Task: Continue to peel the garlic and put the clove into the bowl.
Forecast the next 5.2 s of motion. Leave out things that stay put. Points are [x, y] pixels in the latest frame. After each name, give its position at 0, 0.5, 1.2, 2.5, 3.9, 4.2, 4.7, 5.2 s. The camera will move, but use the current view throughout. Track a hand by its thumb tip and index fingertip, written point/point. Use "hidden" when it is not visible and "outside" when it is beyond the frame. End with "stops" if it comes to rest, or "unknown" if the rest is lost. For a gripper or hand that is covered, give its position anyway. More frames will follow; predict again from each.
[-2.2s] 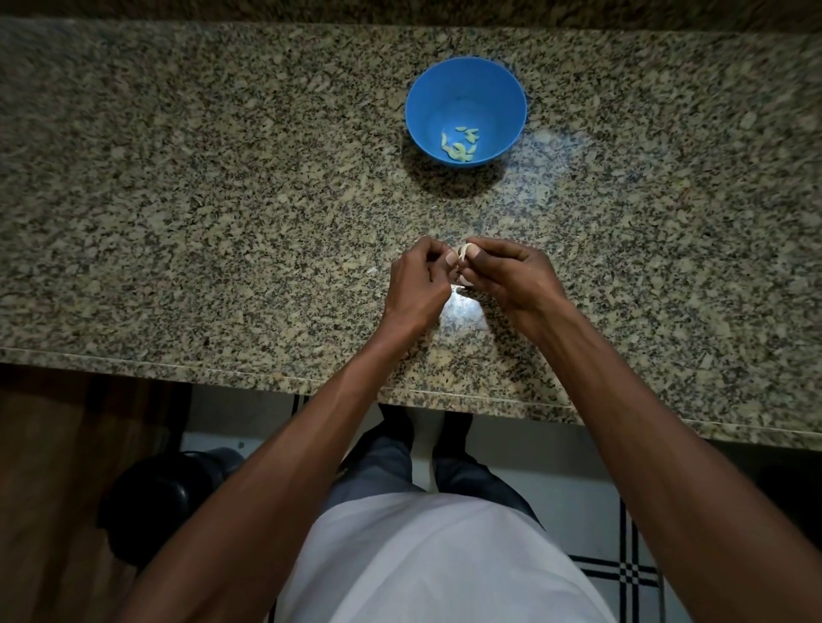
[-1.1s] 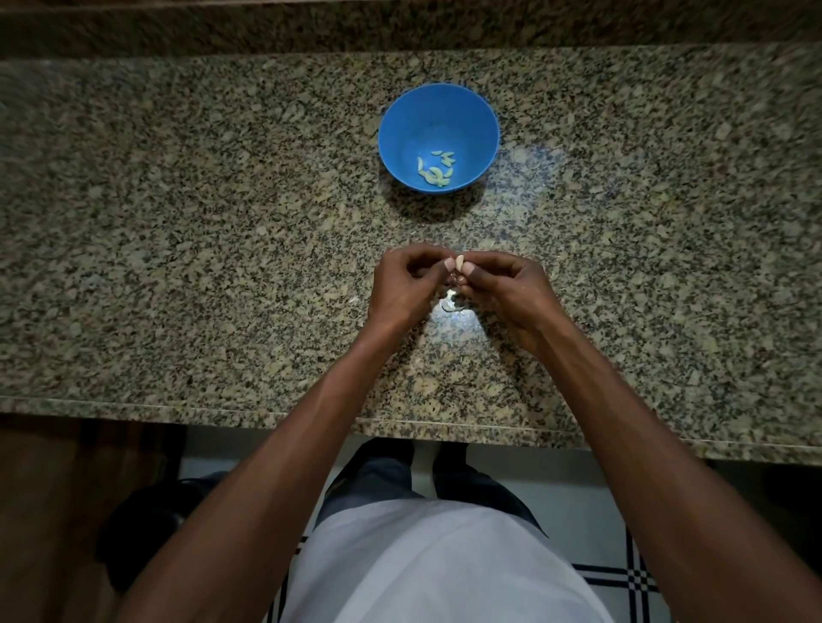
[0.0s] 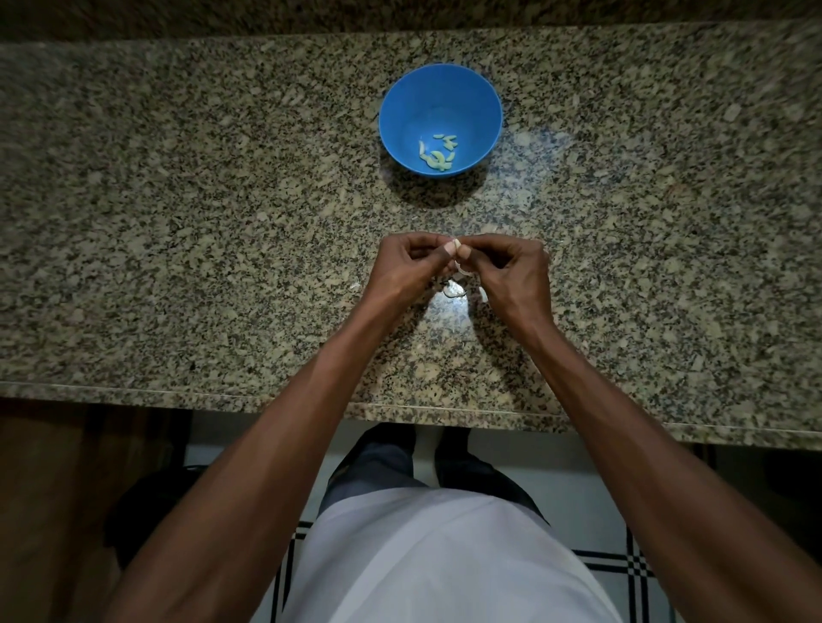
small garlic clove: [456, 245] [459, 240] [468, 237] [463, 241] [484, 241] stops
garlic skin scraps: hidden hidden hidden [459, 266] [428, 238] [421, 237] [399, 245] [396, 253]
left hand: [454, 251]/[450, 250] [462, 237]/[453, 243] [460, 240]/[460, 244] [454, 244]/[454, 242] [423, 233]/[433, 230] [413, 236]/[419, 232] [398, 248]/[396, 238] [396, 254]/[395, 244]
right hand: [461, 248]/[461, 241] [461, 247]/[461, 238] [474, 243]/[472, 233] [467, 241]/[469, 242] [491, 236]/[493, 234] [495, 231]/[494, 230] [462, 285]/[463, 293] [514, 230]/[505, 229]

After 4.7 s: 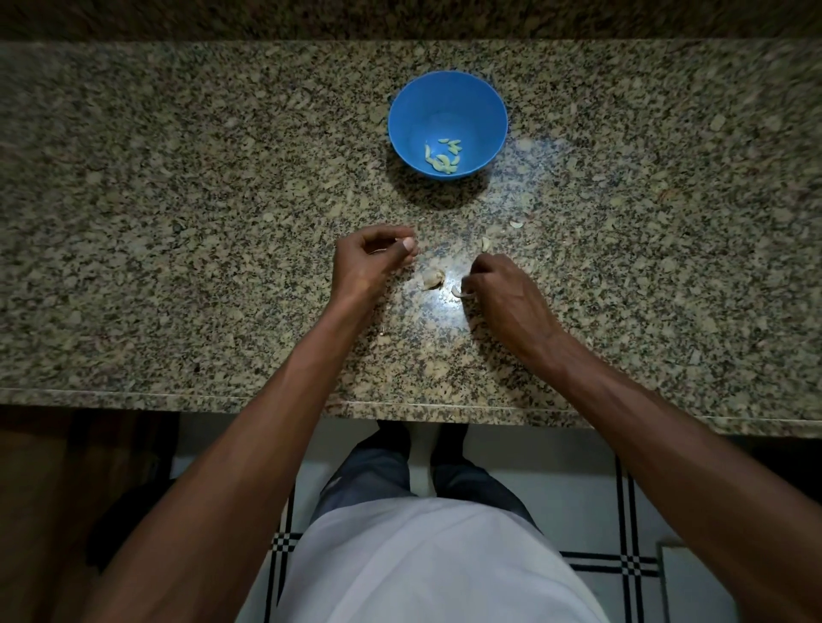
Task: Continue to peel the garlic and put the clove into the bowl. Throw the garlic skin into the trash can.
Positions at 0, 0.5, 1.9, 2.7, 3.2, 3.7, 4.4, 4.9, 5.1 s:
garlic skin scraps: [410, 244] [406, 252] [250, 325] outside [83, 619] hidden hidden hidden hidden
left hand: [409, 247]/[406, 238] [406, 253]/[405, 243] [244, 350]/[239, 340] outside outside [140, 569]/[152, 557] [57, 592]/[60, 578] [73, 446]/[71, 441] [236, 352]/[245, 347]
right hand: [471, 284]/[471, 291] [521, 230]/[511, 230] [248, 324]/[246, 328] outside [91, 616]/[97, 610] [146, 563]/[142, 558] [56, 551]/[60, 543] [148, 406]/[158, 381] [346, 345]/[346, 329]

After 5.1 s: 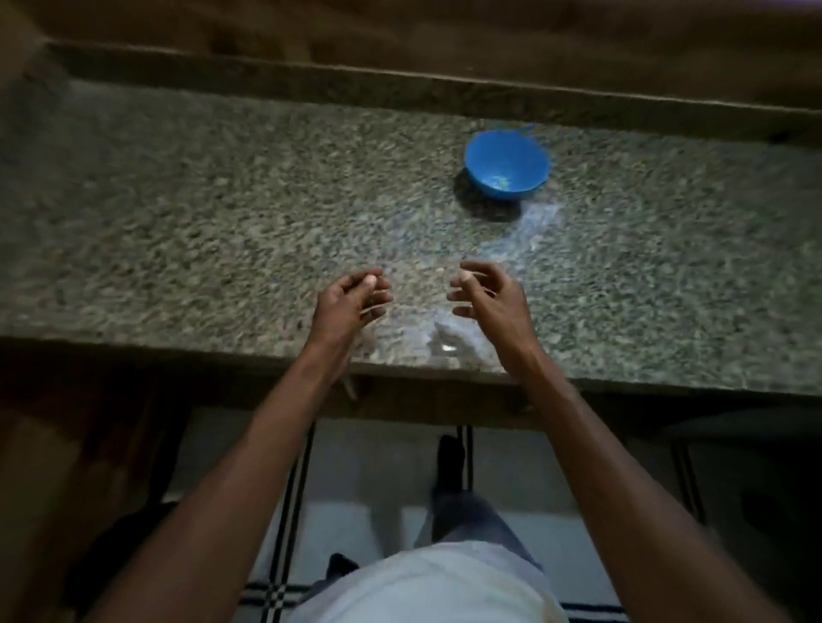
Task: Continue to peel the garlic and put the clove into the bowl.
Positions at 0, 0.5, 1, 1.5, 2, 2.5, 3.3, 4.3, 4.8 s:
small garlic clove: hidden [540, 237] [537, 234] [540, 182] hidden hidden hidden hidden hidden
thin curved garlic clove: hidden hidden [522, 272] [524, 254] [527, 235] [509, 240] [520, 260] hidden hidden
left hand: [372, 284]/[384, 277] [462, 261]/[462, 251] [460, 246]/[466, 239] [536, 267]/[530, 255] [524, 237]/[523, 238] [507, 236]/[506, 240] [459, 252]/[463, 241] [468, 258]/[464, 246] [471, 250]/[469, 237]
right hand: [465, 276]/[460, 270] [520, 272]/[522, 266] [549, 228]/[540, 226] [543, 178]/[539, 175] [542, 240]/[530, 239] [514, 244]/[510, 242] [525, 260]/[522, 254] [523, 263]/[523, 266] [521, 259]/[517, 258]

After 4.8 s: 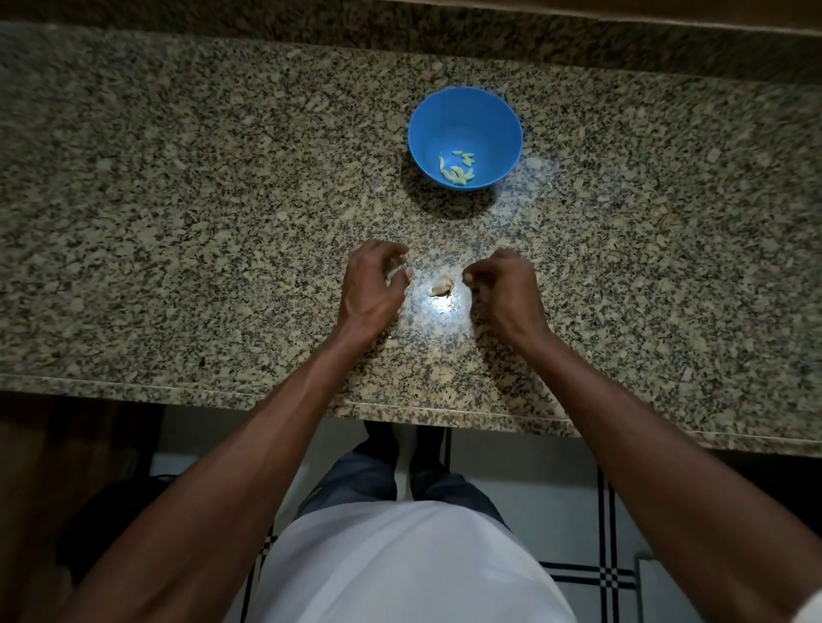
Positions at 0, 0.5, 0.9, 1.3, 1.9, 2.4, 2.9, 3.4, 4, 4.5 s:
thin curved garlic clove: hidden [452, 263] [458, 260] [455, 267] [466, 264] [465, 266] [470, 271] [486, 272] [470, 268] [465, 264]
left hand: [407, 267]/[406, 249] [440, 256]/[447, 252] [443, 253]/[446, 256] [448, 258]/[449, 266] [459, 265]/[461, 260] [461, 262]/[458, 263] [462, 264]/[457, 267] [484, 282]/[475, 263] [453, 263]/[459, 263] [460, 261]/[463, 269]
right hand: [473, 277]/[469, 274] [458, 269]/[454, 263] [456, 260]/[461, 262] [460, 265]/[461, 264] [472, 277]/[462, 277] [467, 269]/[471, 265] [480, 276]/[479, 267] [495, 277]/[493, 271] [477, 273]/[477, 268] [470, 273]/[471, 263]

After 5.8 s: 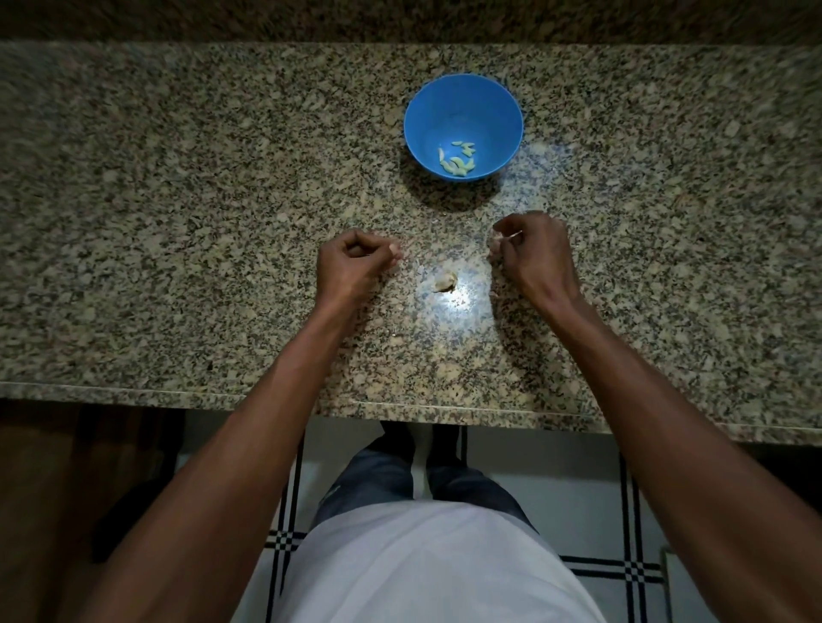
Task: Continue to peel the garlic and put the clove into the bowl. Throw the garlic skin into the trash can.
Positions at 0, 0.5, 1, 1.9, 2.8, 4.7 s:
garlic skin scraps: [396, 249] [365, 258] [341, 260] [317, 297] [157, 399] hidden
left hand: [393, 255]/[384, 253] [363, 262]/[356, 252] [341, 263]/[333, 254] [320, 302]/[311, 294] [160, 415]/[154, 412] [138, 565]/[150, 556]
right hand: [505, 238]/[500, 225] [418, 256]/[419, 269] [391, 248]/[389, 251] [397, 273]/[374, 278] [161, 388]/[155, 402] [142, 555]/[142, 544]

